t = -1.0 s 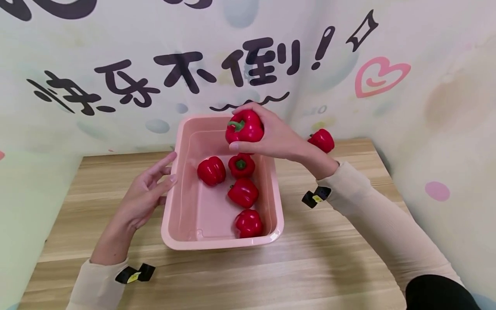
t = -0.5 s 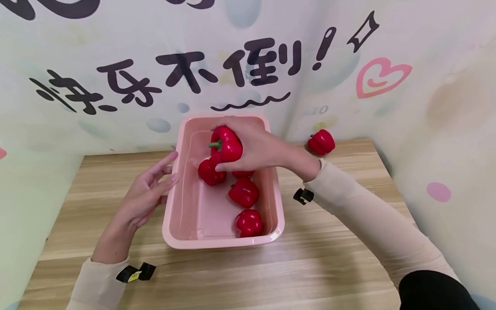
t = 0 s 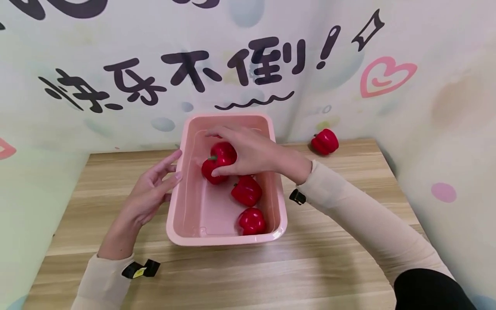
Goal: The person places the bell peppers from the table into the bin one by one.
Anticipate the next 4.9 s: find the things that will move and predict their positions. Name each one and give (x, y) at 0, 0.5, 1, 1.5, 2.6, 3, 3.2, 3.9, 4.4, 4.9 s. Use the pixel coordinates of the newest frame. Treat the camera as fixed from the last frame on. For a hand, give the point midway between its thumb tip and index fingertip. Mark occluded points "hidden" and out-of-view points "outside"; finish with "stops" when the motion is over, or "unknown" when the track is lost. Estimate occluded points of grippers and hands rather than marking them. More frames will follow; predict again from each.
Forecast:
red bell pepper: (224, 155) (220, 222) stops
right hand: (207, 156) (220, 150) (231, 153) (248, 152) (312, 153) (322, 159) (328, 164) (337, 158) (328, 145) (319, 139)

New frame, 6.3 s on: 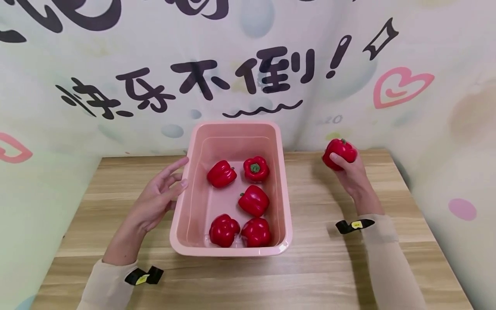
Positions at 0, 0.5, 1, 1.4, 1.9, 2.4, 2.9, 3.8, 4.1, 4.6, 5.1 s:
red bell pepper: (339, 154) (339, 147) (327, 142) (312, 137) (294, 131) (267, 136) (244, 145) (219, 198) stops
right hand: (334, 146) (335, 134) (323, 129) (308, 124) (288, 120) (261, 127) (232, 144) (219, 155) (226, 155) (239, 150) (266, 145)

